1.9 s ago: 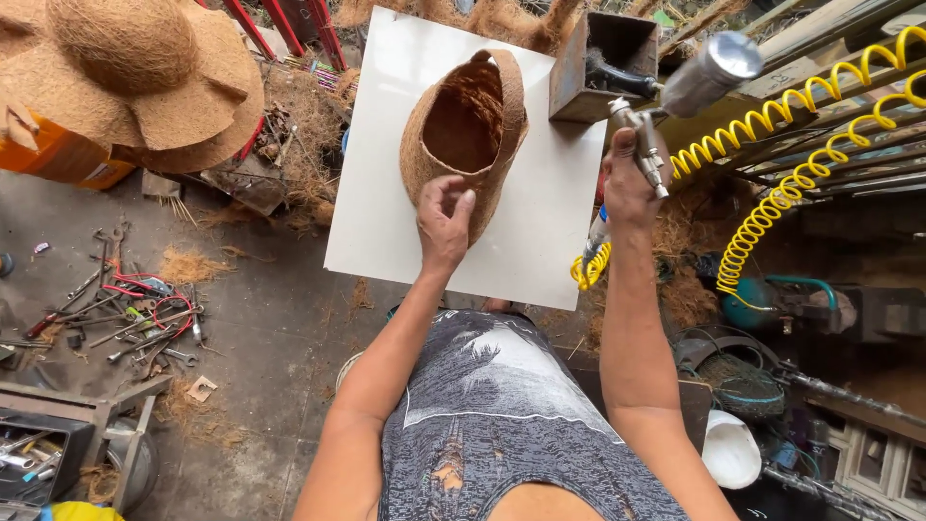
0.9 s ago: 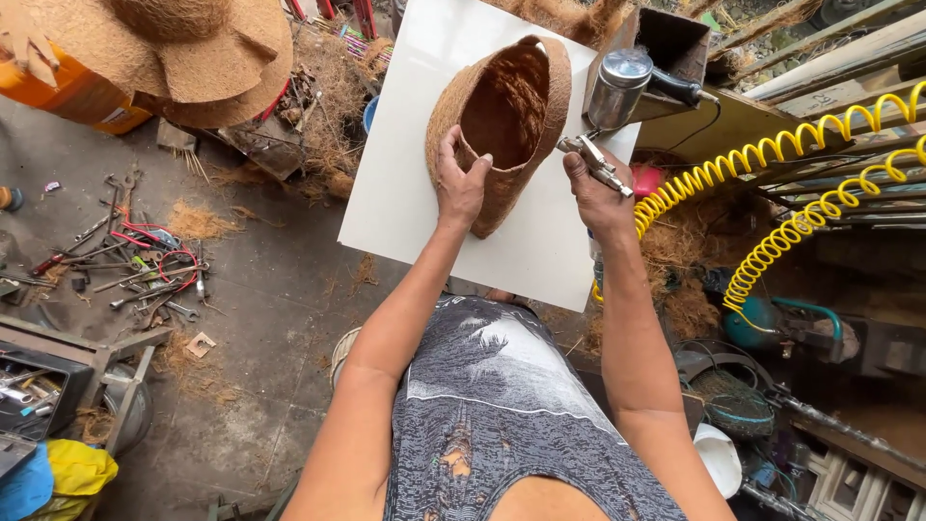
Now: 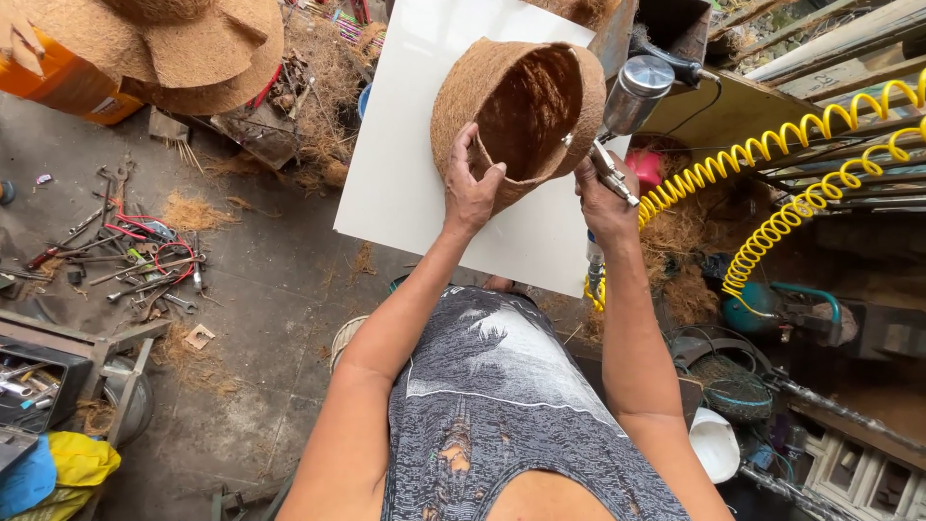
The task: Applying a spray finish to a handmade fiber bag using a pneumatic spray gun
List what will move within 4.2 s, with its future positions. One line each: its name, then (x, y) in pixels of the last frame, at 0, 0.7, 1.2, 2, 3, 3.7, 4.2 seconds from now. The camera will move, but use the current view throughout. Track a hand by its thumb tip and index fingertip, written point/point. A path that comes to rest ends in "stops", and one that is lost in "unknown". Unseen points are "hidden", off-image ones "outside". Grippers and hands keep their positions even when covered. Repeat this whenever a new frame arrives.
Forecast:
brown coconut fiber bag: (515, 119) (539, 125) (540, 124) (541, 122) (542, 123) (540, 125) (530, 121)
metal spray gun with cup: (611, 142) (637, 161) (633, 167) (632, 167) (642, 170) (631, 172) (639, 162)
yellow coiled air hose: (755, 149) (772, 148) (773, 148) (772, 152) (774, 150) (771, 153) (765, 161)
left hand: (502, 166)/(476, 125) (532, 182)/(509, 138) (531, 182)/(510, 138) (531, 180)/(509, 137) (534, 179)/(513, 137) (530, 180)/(508, 138) (510, 158)/(490, 118)
right hand: (578, 153)/(580, 175) (603, 168)/(604, 189) (593, 175)/(596, 196) (597, 181)/(599, 205) (606, 174)/(603, 192) (594, 183)/(593, 208) (608, 169)/(601, 192)

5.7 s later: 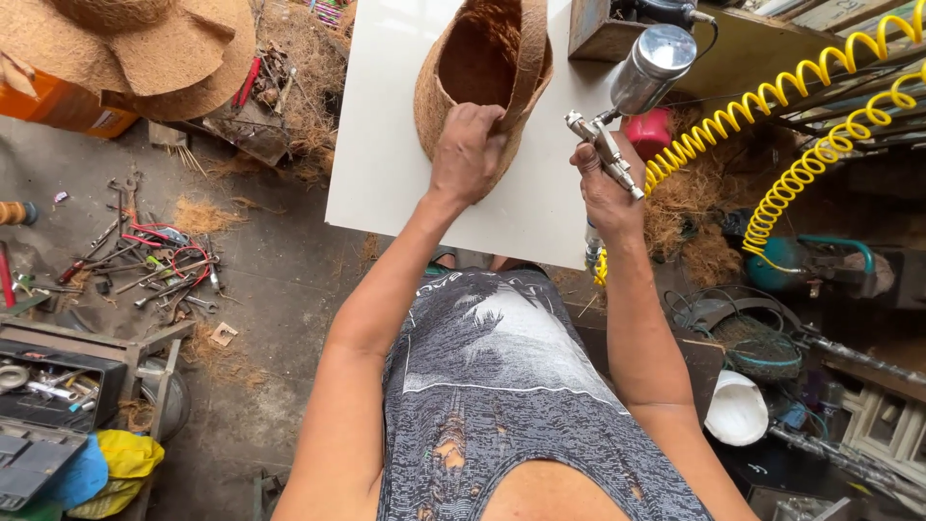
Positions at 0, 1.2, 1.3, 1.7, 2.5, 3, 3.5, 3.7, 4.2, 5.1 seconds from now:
brown coconut fiber bag: (480, 80) (496, 113) (494, 113) (486, 114) (486, 110) (491, 106) (502, 102) (504, 105) (504, 108) (491, 116)
metal spray gun with cup: (613, 119) (625, 128) (612, 127) (602, 125) (604, 119) (616, 128) (602, 133) (600, 138) (593, 136) (565, 146)
yellow coiled air hose: (760, 101) (823, 100) (826, 126) (813, 129) (797, 121) (789, 115) (784, 105) (791, 131) (792, 116) (781, 140)
left hand: (500, 136)/(503, 116) (475, 144)/(430, 109) (476, 144)/(430, 108) (474, 145)/(429, 109) (501, 149)/(459, 107) (522, 131)/(476, 91) (542, 128)/(494, 88) (545, 135)/(497, 94) (536, 143)/(488, 102) (511, 158)/(464, 116)
right hand: (582, 135)/(579, 154) (605, 169)/(608, 170) (591, 166)/(603, 173) (581, 162)/(600, 174) (579, 156)/(605, 167) (588, 161)/(604, 171) (580, 165)/(599, 172) (579, 166)/(588, 169) (572, 168)/(571, 167) (537, 176)/(553, 178)

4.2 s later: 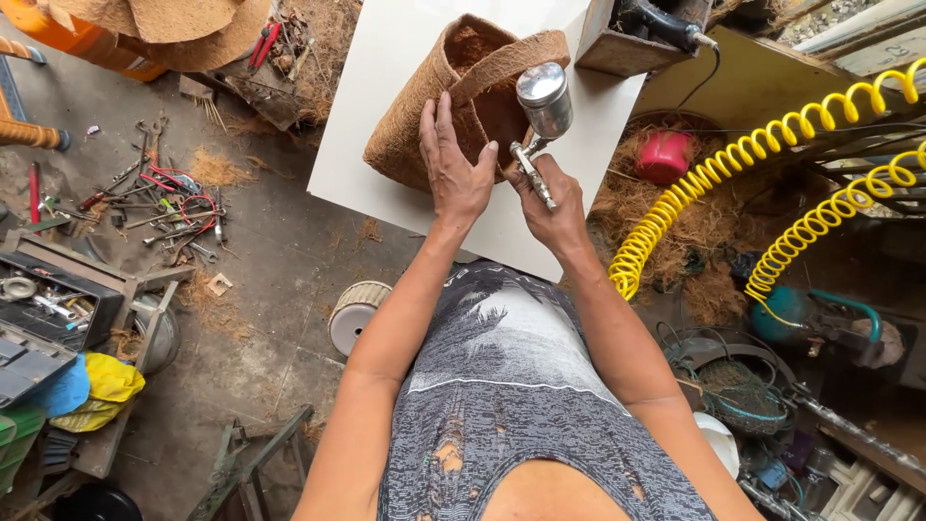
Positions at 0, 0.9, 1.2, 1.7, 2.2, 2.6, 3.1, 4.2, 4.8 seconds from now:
brown coconut fiber bag: (460, 104) (447, 110) (446, 112) (448, 117) (446, 117) (445, 117) (442, 118) (452, 123) (485, 154)
metal spray gun with cup: (535, 145) (510, 151) (507, 152) (501, 154) (496, 155) (500, 154) (498, 156) (528, 172) (564, 196)
yellow coiled air hose: (731, 156) (721, 180) (717, 167) (713, 146) (709, 170) (706, 152) (702, 162) (676, 156) (675, 164)
left hand: (492, 144)/(443, 95) (465, 155)/(418, 106) (462, 160)/(413, 111) (457, 162)/(409, 114) (454, 163)/(405, 116) (454, 162)/(405, 115) (454, 163)/(406, 116) (476, 167)/(425, 110) (484, 208)/(467, 170)
right hand: (510, 175)/(512, 173) (477, 176)/(495, 181) (476, 178)/(493, 183) (472, 181)/(491, 186) (468, 180)/(487, 185) (466, 177)/(485, 180) (464, 179)/(482, 181) (492, 183)/(500, 204) (523, 194)/(525, 217)

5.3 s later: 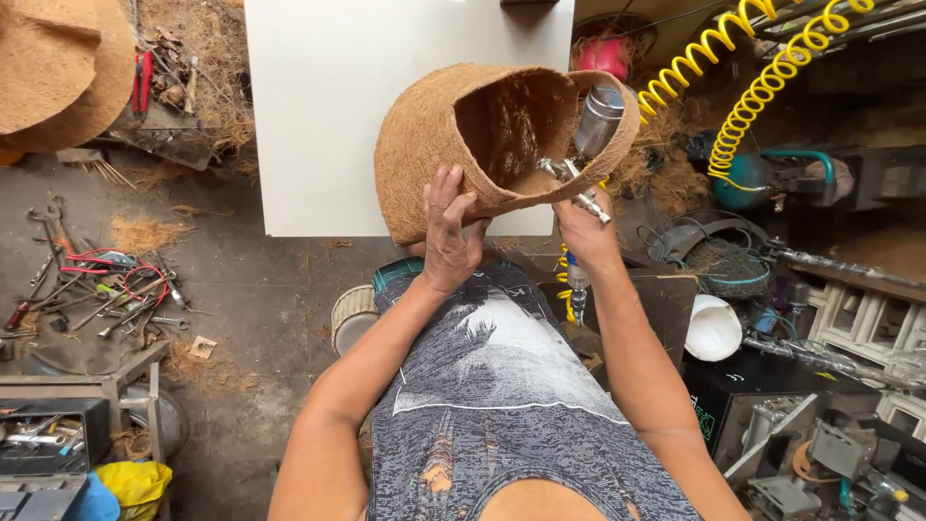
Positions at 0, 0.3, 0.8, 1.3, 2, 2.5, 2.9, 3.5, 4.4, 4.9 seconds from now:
brown coconut fiber bag: (485, 148) (497, 144) (531, 161) (560, 125) (560, 122) (556, 121) (558, 123) (563, 130) stops
metal spray gun with cup: (582, 162) (593, 161) (642, 160) (665, 158) (653, 159) (652, 160) (658, 161) (640, 171) (647, 170) (652, 162)
yellow coiled air hose: (694, 61) (716, 70) (765, 40) (791, 67) (776, 62) (765, 85) (766, 99) (758, 88) (754, 87) (749, 82)
left hand: (490, 215)/(476, 195) (501, 226)/(486, 193) (508, 176)/(485, 142) (517, 165)/(530, 129) (525, 152)/(533, 119) (522, 155)/(527, 120) (530, 157)/(536, 123) stops
right hand: (552, 177)/(558, 205) (564, 177)/(564, 193) (615, 181)/(606, 207) (637, 181)/(621, 175) (632, 183)/(614, 172) (629, 182)/(610, 172) (632, 183)/(614, 170) (622, 196)/(600, 199) (632, 200)/(629, 217) (630, 182)/(610, 177)

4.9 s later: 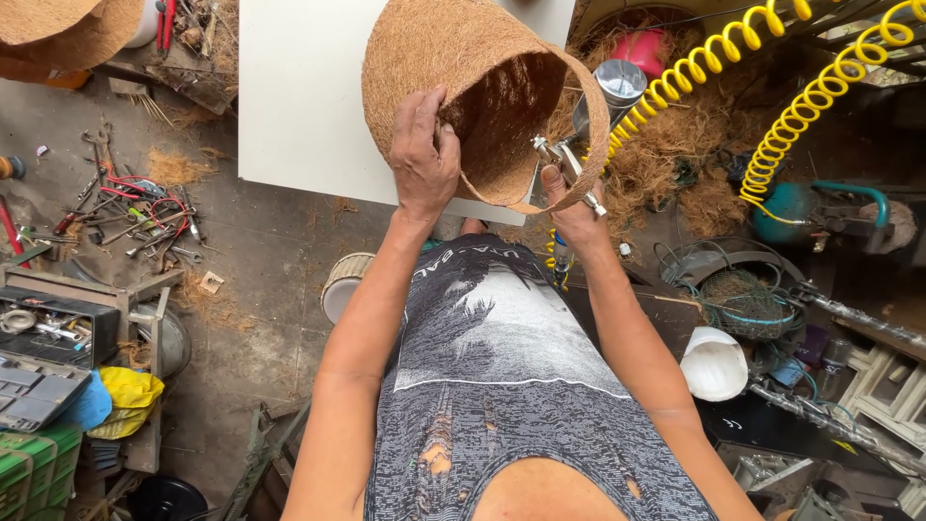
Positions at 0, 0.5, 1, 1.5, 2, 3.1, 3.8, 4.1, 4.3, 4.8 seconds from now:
metal spray gun with cup: (582, 148) (573, 148) (566, 156) (552, 161) (545, 162) (569, 151) (546, 162) (530, 170) (526, 177) (539, 164)
yellow coiled air hose: (692, 65) (700, 100) (683, 82) (693, 100) (687, 97) (692, 88) (680, 96) (684, 107) (690, 103) (673, 104)
left hand: (439, 125)/(438, 88) (451, 134)/(451, 97) (451, 135)/(453, 97) (447, 133)/(450, 97) (445, 136)/(449, 98) (449, 134)/(450, 97) (444, 137)/(448, 99) (441, 139)/(446, 104) stops
right hand: (547, 164)/(542, 160) (539, 166)/(542, 182) (537, 174)/(533, 182) (524, 191)/(523, 205) (522, 195)/(518, 192) (534, 173)/(545, 194) (521, 191)/(518, 189) (513, 209)/(509, 202) (514, 209)/(527, 225) (519, 186)/(533, 211)

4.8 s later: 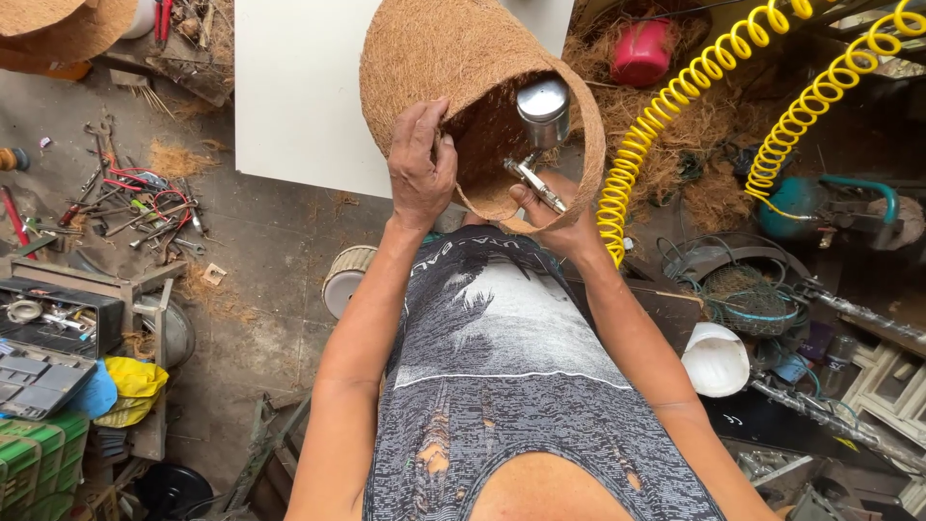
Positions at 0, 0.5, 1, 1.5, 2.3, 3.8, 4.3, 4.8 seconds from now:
brown coconut fiber bag: (472, 101) (489, 95) (476, 93) (452, 94) (424, 101) (423, 87) (431, 80) (415, 44)
metal spray gun with cup: (535, 156) (550, 152) (559, 149) (543, 143) (513, 84) (475, 83) (540, 83) (574, 106)
yellow coiled air hose: (673, 94) (677, 89) (675, 99) (674, 105) (648, 78) (664, 63) (669, 45) (710, 36)
left hand: (442, 135)/(445, 98) (432, 116)/(435, 78) (429, 108)/(429, 70) (406, 102)/(404, 65) (362, 120)/(354, 85) (406, 131)/(362, 93) (384, 24)/outside outside
right hand: (516, 179)/(529, 204) (521, 181)/(530, 199) (543, 182)/(532, 178) (512, 180)/(539, 191) (481, 122)/(502, 135) (459, 126)/(484, 129) (510, 125)/(522, 137) (544, 149)/(544, 165)

